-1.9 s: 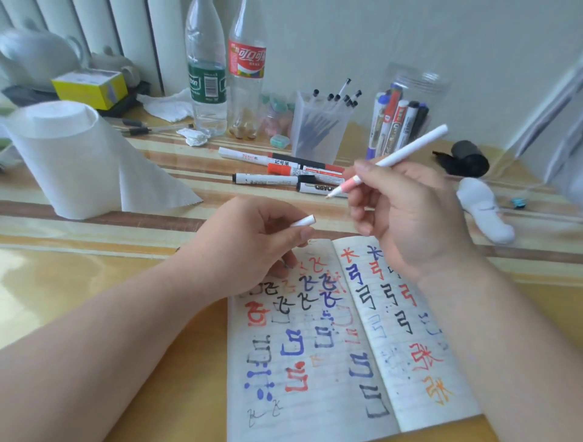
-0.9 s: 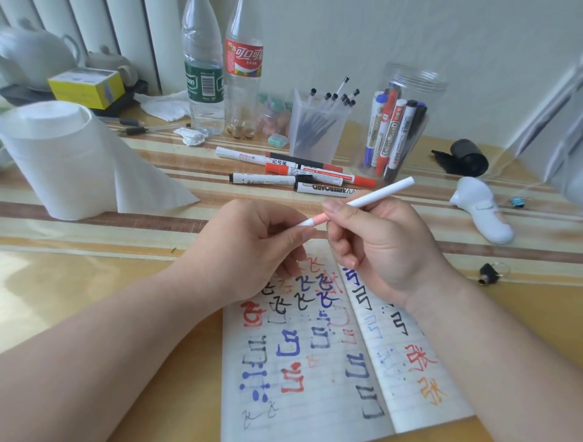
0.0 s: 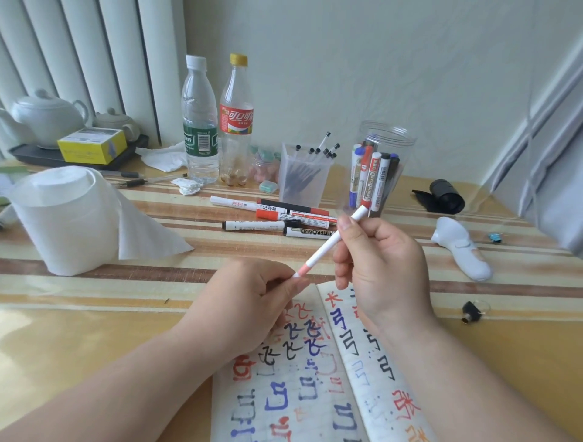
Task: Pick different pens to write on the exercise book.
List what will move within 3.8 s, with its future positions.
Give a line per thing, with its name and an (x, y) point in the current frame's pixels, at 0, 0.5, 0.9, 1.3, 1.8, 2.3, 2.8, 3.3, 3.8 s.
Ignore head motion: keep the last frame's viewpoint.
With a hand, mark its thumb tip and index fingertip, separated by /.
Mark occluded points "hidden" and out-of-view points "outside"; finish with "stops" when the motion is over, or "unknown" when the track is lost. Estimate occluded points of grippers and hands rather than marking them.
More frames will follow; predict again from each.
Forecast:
thin white pen with pink band: (330, 243) (352, 207) (423, 93) hidden hidden hidden hidden hidden hidden
small white pen cap: (295, 276) (313, 231) (399, 117) hidden hidden hidden hidden hidden hidden
black whiteboard marker with bold lettering: (312, 233) (312, 233) (312, 233) (312, 233) (309, 232) (345, 233) (338, 275) (341, 280) (355, 370)
black marker cap: (286, 231) (286, 231) (286, 231) (286, 231) (296, 251) (310, 279) (283, 287) hidden hidden
left hand: (302, 276)/(289, 303) (301, 276)/(286, 281) (301, 284)/(284, 296) (303, 286)/(286, 297) (299, 279)/(289, 289) (315, 283)/(297, 279) (302, 282)/(305, 286) (316, 282)/(318, 285) (310, 388)/(317, 313)
right hand: (342, 216)/(336, 239) (365, 194)/(361, 196) (429, 80)/(425, 85) (395, 113)/(401, 99) (330, 236)/(312, 225) (332, 229)/(351, 236) (306, 269)/(310, 270) (314, 266)/(325, 274) (338, 389)/(323, 385)

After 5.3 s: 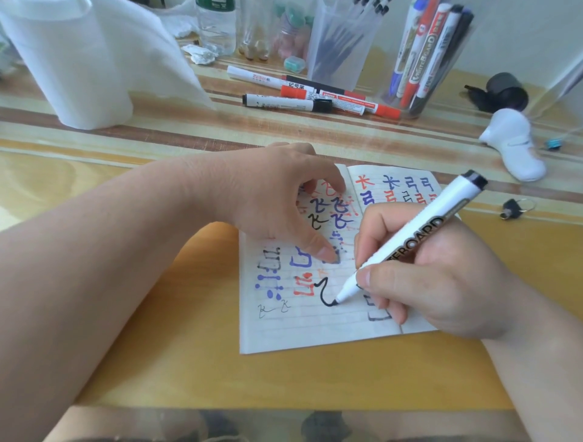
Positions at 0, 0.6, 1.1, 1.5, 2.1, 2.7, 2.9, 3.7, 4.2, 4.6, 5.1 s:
black whiteboard marker with bold lettering: (410, 237) (409, 234) (471, 183) (461, 64) (432, 122) (418, 141) (409, 142) (391, 112) outside outside outside
black marker cap: hidden hidden (321, 162) (320, 158) (327, 170) (334, 172) (334, 176) (336, 135) outside outside hidden
left hand: (341, 256)/(349, 187) (343, 258)/(349, 188) (304, 182)/(348, 137) (333, 175)/(351, 102) (348, 188)/(330, 163) (356, 185)/(357, 177) (358, 184)/(339, 181) (359, 150)/(350, 65) (348, 156)/(342, 66) (348, 161)/(346, 86) (349, 160)/(349, 103)
right hand: (361, 271)/(366, 269) (353, 263)/(362, 261) (394, 218)/(405, 221) (393, 110)/(396, 107) (379, 135)/(379, 142) (371, 160)/(365, 156) (363, 152)/(364, 165) (421, 77)/(391, 107) outside outside outside

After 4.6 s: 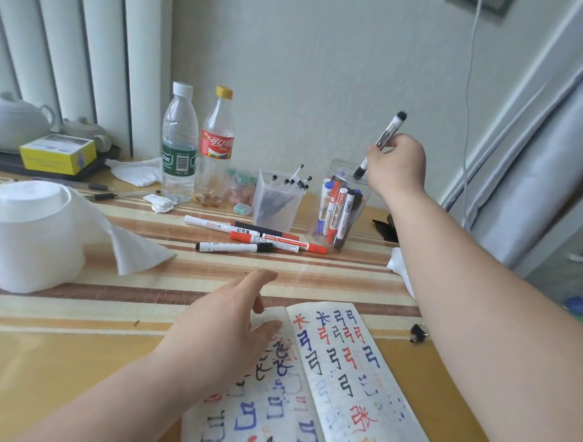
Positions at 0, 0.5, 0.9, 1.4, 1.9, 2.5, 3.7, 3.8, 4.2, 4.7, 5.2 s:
black whiteboard marker with bold lettering: (380, 145) (341, 183) stops
black marker with small print: (234, 247) (234, 247) (234, 247) (273, 222) (317, 294) (326, 300) (309, 423) (308, 424) (311, 416) (311, 432) (314, 415)
black marker cap: (265, 247) (265, 247) (265, 248) (288, 266) (264, 296) hidden (259, 318) (260, 319) (262, 325) stops
left hand: (283, 317)/(278, 260) (284, 315)/(282, 269) (278, 313)/(278, 293) (275, 303)/(262, 299) (272, 305)/(273, 306) (292, 320)/(278, 318) (267, 335)/(271, 328) (267, 336)/(275, 327) (269, 341)/(280, 330) (271, 344)/(280, 330) (273, 343)/(288, 328)
right hand: (374, 142)/(376, 146) (377, 156)/(375, 151) (264, 253)/(248, 240) (276, 248)/(282, 240) (283, 301)/(287, 300) (288, 303)/(301, 315) outside outside outside outside outside

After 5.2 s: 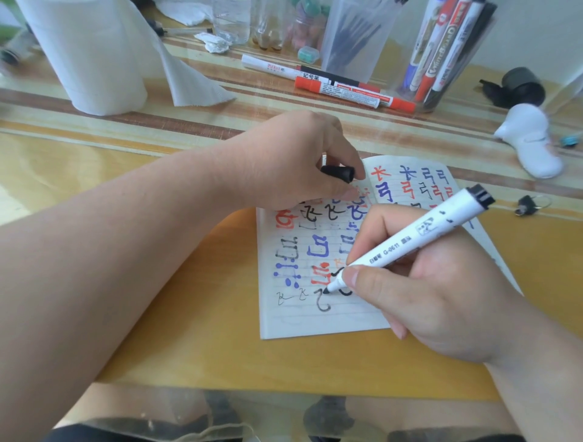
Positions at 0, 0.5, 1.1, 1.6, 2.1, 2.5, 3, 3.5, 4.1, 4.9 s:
black marker with small print: (408, 240) (405, 237) (506, 61) (460, 113) (446, 114) (397, 126) (391, 127) (393, 103) (394, 104) outside
black marker cap: (339, 172) (336, 171) (349, 148) (355, 150) (356, 141) (340, 115) (331, 104) (322, 109) (365, 78) (432, 29)
left hand: (350, 184)/(369, 172) (347, 193)/(336, 163) (352, 156)/(365, 152) (357, 158)/(374, 151) (371, 143)/(363, 152) (348, 77)/(333, 138) (365, 87)/(340, 144) (355, 97)/(343, 125) (367, 170)/(358, 170) (373, 137)/(375, 117)
right hand: (347, 275)/(363, 275) (326, 274)/(349, 265) (446, 78)/(443, 87) (410, 129)/(411, 131) (428, 122)/(393, 123) (376, 152)/(377, 148) (380, 152)/(387, 171) (420, 116)/(392, 112) (378, 117)/(368, 116) outside

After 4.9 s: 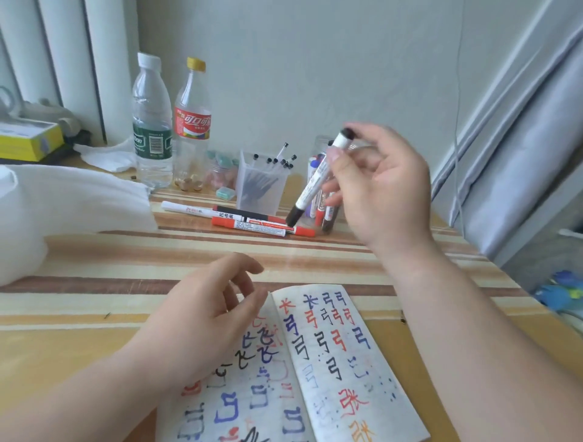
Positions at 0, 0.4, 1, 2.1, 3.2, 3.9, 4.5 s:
black marker with small print: (319, 178) (358, 103) hidden (347, 171) stops
black marker cap: (294, 217) (333, 125) hidden hidden hidden hidden hidden
red whiteboard marker: (249, 226) (249, 226) (249, 226) (256, 237) (251, 276) (249, 258) (259, 266)
open exercise book: (290, 374) (290, 374) (290, 374) (290, 374) (266, 340) (257, 310) (263, 316)
left hand: (265, 294)/(266, 275) (268, 304)/(270, 293) (268, 303)/(268, 306) (243, 297)/(230, 292) (235, 277)/(237, 274) (234, 266)/(232, 268) (243, 276)/(245, 284)
right hand: (333, 150)/(341, 131) (374, 84)/(379, 73) (353, 147)/(354, 136) (259, 248)/(268, 246) (292, 419)/(264, 259) (246, 399)/(233, 345) (251, 301)/(244, 291)

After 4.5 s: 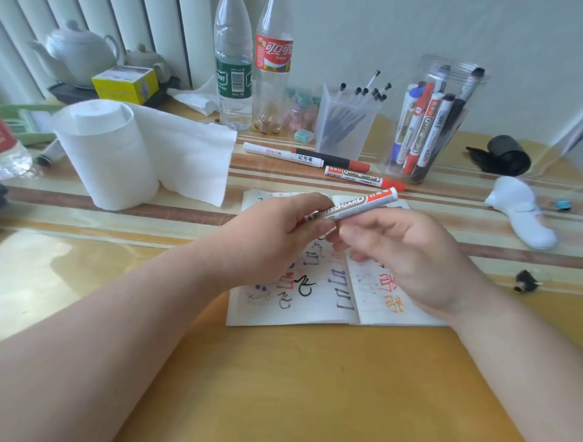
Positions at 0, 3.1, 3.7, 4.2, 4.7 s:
red whiteboard marker: (346, 208) (305, 288) (298, 295) (387, 223) (421, 204)
left hand: (329, 217)/(329, 226) (318, 272)/(324, 216) (315, 266)/(324, 211) (318, 241)/(319, 192) (325, 235)/(334, 214)
right hand: (339, 242)/(330, 233) (290, 302)/(296, 299) (283, 310)/(292, 294) (364, 218)/(371, 219) (388, 208)/(383, 208)

